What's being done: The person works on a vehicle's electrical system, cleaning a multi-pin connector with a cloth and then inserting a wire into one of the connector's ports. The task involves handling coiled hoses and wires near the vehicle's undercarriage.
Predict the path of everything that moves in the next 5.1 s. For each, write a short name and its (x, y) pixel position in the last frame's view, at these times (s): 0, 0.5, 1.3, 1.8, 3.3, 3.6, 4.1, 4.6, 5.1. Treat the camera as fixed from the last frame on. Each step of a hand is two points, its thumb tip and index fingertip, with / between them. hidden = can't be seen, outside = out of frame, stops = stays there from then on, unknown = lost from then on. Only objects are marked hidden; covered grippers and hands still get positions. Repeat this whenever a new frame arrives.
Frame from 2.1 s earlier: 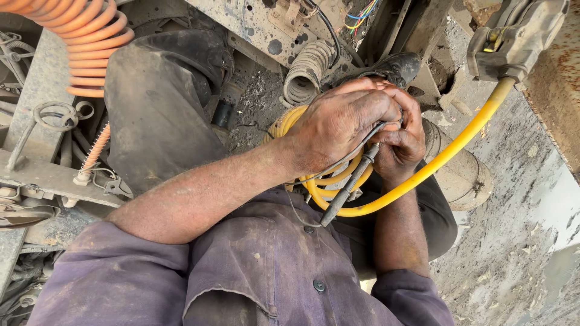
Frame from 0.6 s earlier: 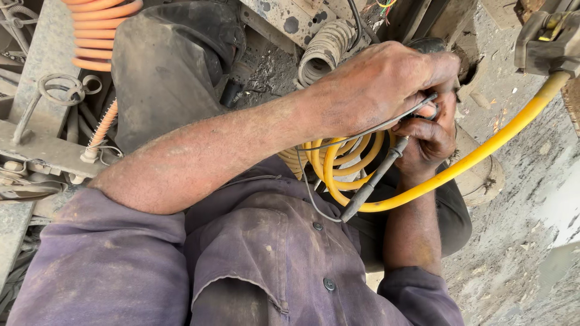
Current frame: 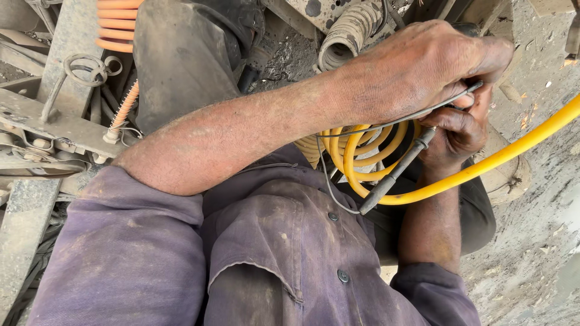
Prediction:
grey test probe with thin wire lead: (396, 172) (392, 170) (386, 166) (389, 165) (388, 161) (387, 160) stops
left hand: (478, 87)/(473, 79) (477, 90)/(467, 85) (463, 95)/(460, 89) (463, 86)/(459, 91) (462, 74)/(444, 73) (453, 81)/(447, 76) (459, 90)/(460, 81) (468, 68)/(459, 62) (473, 69)/(463, 63)
right hand: (408, 112)/(425, 117) (408, 109)/(427, 112) (414, 107)/(428, 113) (407, 106)/(422, 114) (404, 103)/(422, 107) (406, 101)/(425, 105) (410, 101)/(426, 108) (410, 103)/(422, 106) (406, 101)/(418, 107)

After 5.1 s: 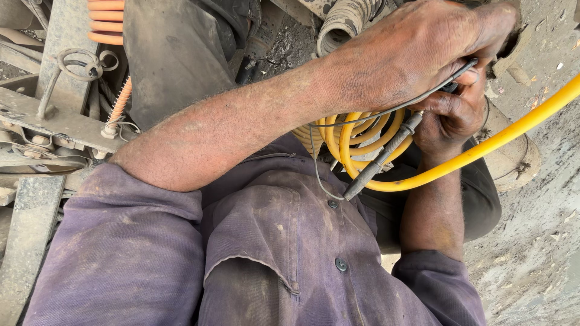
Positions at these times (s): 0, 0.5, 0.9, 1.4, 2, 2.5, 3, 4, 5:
left hand: (477, 59)/(466, 53) (480, 62)/(470, 50) (456, 64)/(455, 51) (464, 73)/(453, 63) (469, 84)/(466, 69) (463, 69)/(466, 63) (444, 64)/(443, 53) (447, 48)/(463, 38) (468, 60)/(463, 43)
right hand: (406, 95)/(419, 100) (406, 95)/(421, 100) (402, 98)/(419, 102) (410, 93)/(431, 97) (409, 96)/(434, 93) (407, 94)/(426, 96) (399, 91)/(418, 95) (402, 96)/(419, 100) (399, 97)/(414, 106)

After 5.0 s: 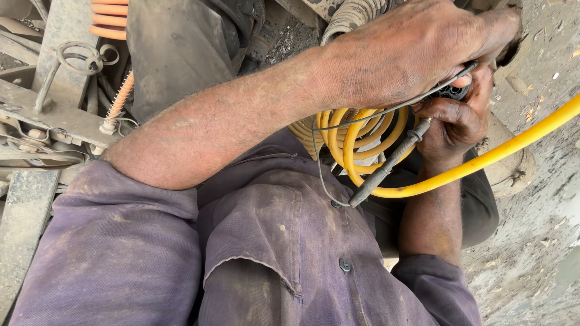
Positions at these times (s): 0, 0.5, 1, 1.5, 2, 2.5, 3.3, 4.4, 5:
grey test probe with thin wire lead: (389, 163) (387, 163) (384, 163) (387, 160) (388, 156) (386, 159) (380, 159) (378, 157) (377, 164)
left hand: (477, 65)/(472, 48) (484, 67)/(476, 50) (484, 60)/(469, 50) (486, 58)/(469, 49) (466, 37)/(455, 43) (485, 53)/(508, 17) (474, 53)/(461, 37) (452, 77)/(441, 73) (464, 74)/(450, 65)

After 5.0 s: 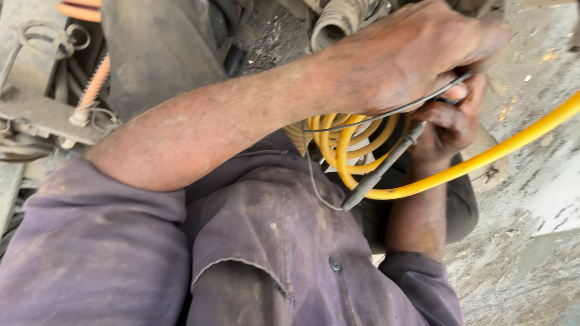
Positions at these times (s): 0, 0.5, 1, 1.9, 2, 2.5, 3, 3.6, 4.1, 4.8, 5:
black round multi-pin connector on yellow coiled cable: (446, 94) (443, 94) (447, 96) (450, 88) (450, 91) (450, 91) (449, 77) hidden hidden hidden hidden
grey test probe with thin wire lead: (383, 168) (384, 169) (386, 163) (383, 162) (382, 163) (379, 167) (385, 153) (370, 166) (383, 156) (375, 160) (388, 164)
left hand: (481, 79)/(467, 68) (472, 80)/(461, 68) (476, 100)/(461, 91) (443, 98)/(425, 93) (438, 102)/(430, 89) (439, 99)/(437, 87) (437, 98)/(453, 78) (464, 86)/(458, 74) (455, 100)/(461, 91) (454, 86)/(462, 75) (477, 85)/(488, 72)
right hand: (403, 102)/(419, 109) (405, 105)/(419, 112) (432, 104)/(457, 89) (420, 102)/(438, 88) (426, 104)/(448, 78) (427, 106)/(448, 68) (414, 97)/(424, 99) (420, 91)/(434, 83) (419, 96)/(445, 92) (424, 104)/(442, 74) (406, 104)/(423, 108)

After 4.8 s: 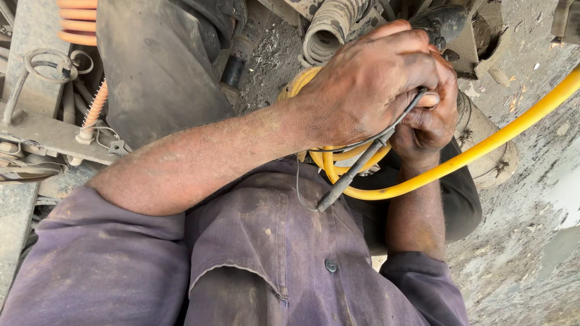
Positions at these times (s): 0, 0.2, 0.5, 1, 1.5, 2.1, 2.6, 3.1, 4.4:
grey test probe with thin wire lead: (355, 170) (363, 175) (363, 169) (367, 170) (367, 172) (371, 166) (364, 174) (366, 172) (380, 165)
left hand: (425, 95)/(432, 84) (441, 96)/(449, 83) (431, 97)/(442, 83) (461, 79)/(446, 73) (449, 106)/(436, 102) (438, 98)/(446, 88) (440, 99)/(446, 87) (411, 113)/(419, 99) (382, 96)/(391, 87)
right hand: (405, 111)/(419, 80) (388, 110)/(404, 114) (395, 105)/(410, 111) (396, 108)/(415, 106) (411, 120)/(433, 108) (406, 111)/(419, 114) (410, 115)/(430, 100) (410, 117)/(412, 107) (393, 99)/(402, 108)

